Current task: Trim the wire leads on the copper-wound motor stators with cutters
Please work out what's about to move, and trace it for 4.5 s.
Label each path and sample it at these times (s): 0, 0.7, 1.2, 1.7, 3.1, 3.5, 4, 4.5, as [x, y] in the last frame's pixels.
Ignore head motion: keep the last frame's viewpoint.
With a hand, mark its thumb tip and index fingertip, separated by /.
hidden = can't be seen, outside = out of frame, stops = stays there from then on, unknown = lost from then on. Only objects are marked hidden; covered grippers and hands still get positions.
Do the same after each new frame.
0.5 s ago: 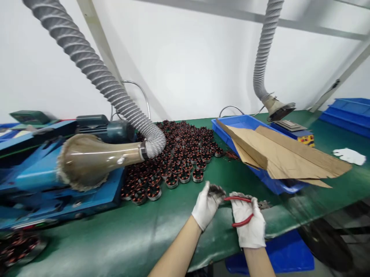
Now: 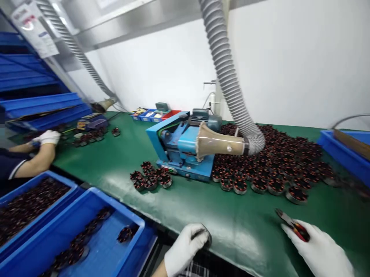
red-handled wire cutters: [294, 225] [314, 238] stops
copper-wound motor stator: [202, 237] [218, 218] [237, 227] [239, 228] [252, 236] [249, 234] [247, 228] [244, 226]
left hand: [210, 232]/[211, 242] [214, 228]/[219, 217] [236, 238]/[238, 213] [240, 238]/[240, 213] [263, 261]/[253, 208] [249, 239]/[252, 233] [250, 236]/[255, 237] [249, 235]/[253, 240]
right hand: [285, 226]/[291, 226] [273, 224]/[273, 217] [247, 211]/[252, 223] [248, 241]/[241, 234] [259, 248]/[247, 217] [255, 235]/[259, 249] [273, 234]/[269, 230] [284, 246]/[278, 237]

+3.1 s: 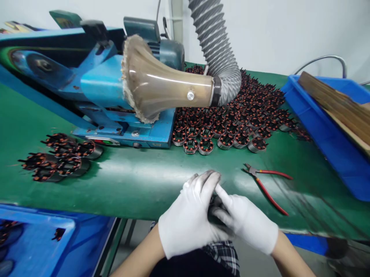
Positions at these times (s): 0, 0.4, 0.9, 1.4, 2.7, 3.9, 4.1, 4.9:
red-handled wire cutters: [264, 182] [264, 182] [264, 182] [264, 182] [264, 182] [264, 182] [264, 182] [267, 193]
copper-wound motor stator: [215, 203] [213, 199] [211, 193] [208, 191] [213, 222] [205, 211] [196, 202] [203, 195]
left hand: [224, 227]/[218, 177] [212, 205]/[216, 198] [213, 201]/[218, 200] [212, 200]/[216, 202] unknown
right hand: [221, 208]/[212, 182] [218, 199]/[221, 210] [236, 195]/[232, 190] [244, 203]/[241, 196] [234, 204]/[234, 218] [211, 198]/[214, 210] [212, 200]/[207, 204] [255, 196]/[258, 190]

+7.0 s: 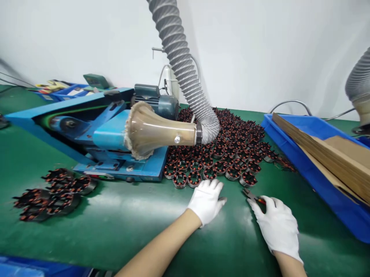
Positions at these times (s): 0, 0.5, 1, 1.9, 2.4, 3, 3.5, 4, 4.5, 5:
red-handled wire cutters: [258, 201] hidden hidden [264, 211] stops
copper-wound motor stator: [62, 203] [109, 213] [155, 223] [179, 235] [183, 235] [183, 236] [187, 241] [193, 242] [194, 237] [191, 232]
left hand: [225, 200]/[223, 186] [130, 230]/[124, 209] [150, 238]/[155, 219] [184, 244]/[180, 213] [188, 247]/[184, 225] [192, 257]/[185, 212] [191, 258]/[189, 230] [200, 265]/[196, 210] [193, 244]/[197, 241] [193, 241]/[198, 241]

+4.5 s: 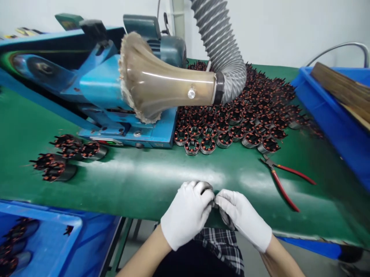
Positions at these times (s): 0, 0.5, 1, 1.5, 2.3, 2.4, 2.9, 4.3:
red-handled wire cutters: [283, 178] [283, 178] [283, 178] [283, 178] [283, 178] [283, 178] [283, 178] [272, 183]
copper-wound motor stator: [210, 198] [207, 193] [208, 194] [199, 205] [208, 215] [207, 213] [202, 214] [209, 198]
left hand: [209, 203]/[213, 200] [210, 200]/[214, 201] [207, 203]/[214, 200] [204, 214]/[201, 186] [198, 217]/[209, 194] [200, 217]/[210, 195] [206, 222]/[209, 198] [211, 200]/[213, 203]
right hand: [214, 196]/[223, 213] [236, 201]/[235, 189] [221, 200]/[215, 203] [227, 203]/[210, 199] [225, 207]/[228, 224] [226, 206]/[224, 210] [225, 202]/[225, 216] [267, 187]/[276, 183]

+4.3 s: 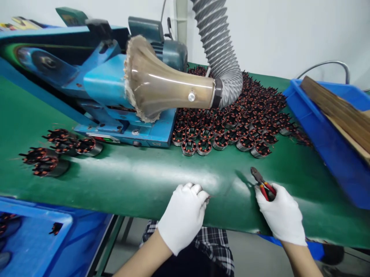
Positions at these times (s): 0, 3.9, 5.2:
red-handled wire cutters: [263, 185] [270, 178] [270, 178]
copper-wound motor stator: [50, 168] [152, 180] [198, 195]
left hand: [205, 199]/[207, 202] [146, 192]/[149, 179] [199, 202]/[201, 184]

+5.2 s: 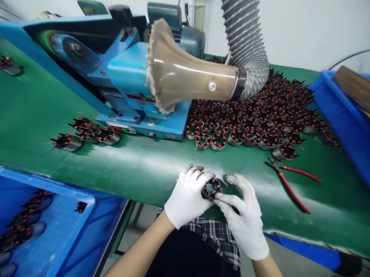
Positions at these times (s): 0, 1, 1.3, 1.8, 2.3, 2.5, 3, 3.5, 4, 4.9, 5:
copper-wound motor stator: [210, 189] [211, 190] [217, 193] [221, 192] [217, 186] [217, 186] [211, 191] [217, 192] [219, 198] [215, 201] [219, 201]
left hand: [212, 196]/[215, 179] [219, 205]/[213, 177] [223, 210]/[227, 170] [221, 197]/[222, 194] [219, 195]/[222, 195] [220, 194]/[223, 195] [213, 202]/[218, 175] [221, 215]/[226, 207] [213, 215]/[230, 199] [211, 206]/[226, 199] [208, 200]/[225, 192]
right hand: [220, 195]/[216, 197] [247, 195]/[237, 188] [226, 202]/[217, 177] [224, 190]/[229, 206] [261, 194]/[256, 194] [249, 197]/[249, 188] [231, 192]/[221, 188] [238, 200]/[228, 206] [242, 200]/[237, 211] [231, 195]/[233, 207] [228, 193]/[233, 207]

